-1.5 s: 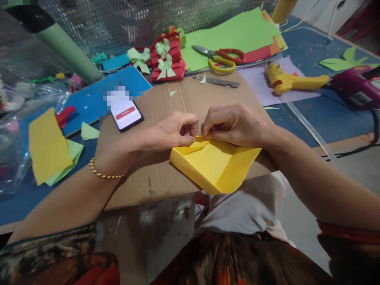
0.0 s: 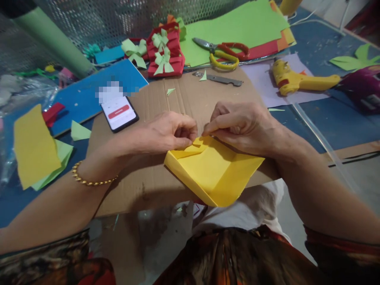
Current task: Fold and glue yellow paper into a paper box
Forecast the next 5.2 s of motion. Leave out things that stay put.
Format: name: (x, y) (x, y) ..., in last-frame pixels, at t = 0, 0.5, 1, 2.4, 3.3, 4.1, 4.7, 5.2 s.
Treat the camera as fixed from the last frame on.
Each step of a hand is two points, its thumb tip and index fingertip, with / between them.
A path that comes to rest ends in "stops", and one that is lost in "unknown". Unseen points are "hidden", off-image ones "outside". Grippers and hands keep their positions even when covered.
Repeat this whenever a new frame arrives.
yellow folded paper box: (213, 169) (213, 167) (212, 166) (206, 164) (212, 162) (215, 164) stops
left hand: (190, 144)/(189, 145) (194, 143)/(191, 142) (194, 141)/(188, 143) (189, 138)/(185, 138) (193, 140)/(193, 136) (195, 140)/(187, 138) (195, 139)/(193, 140) (199, 137)/(189, 139)
right hand: (214, 132)/(203, 141) (214, 135)/(208, 146) (211, 134)/(204, 140) (209, 132)/(205, 139) (206, 128)/(203, 133) (205, 128)/(200, 133) (209, 128)/(199, 138) (208, 129)/(202, 140)

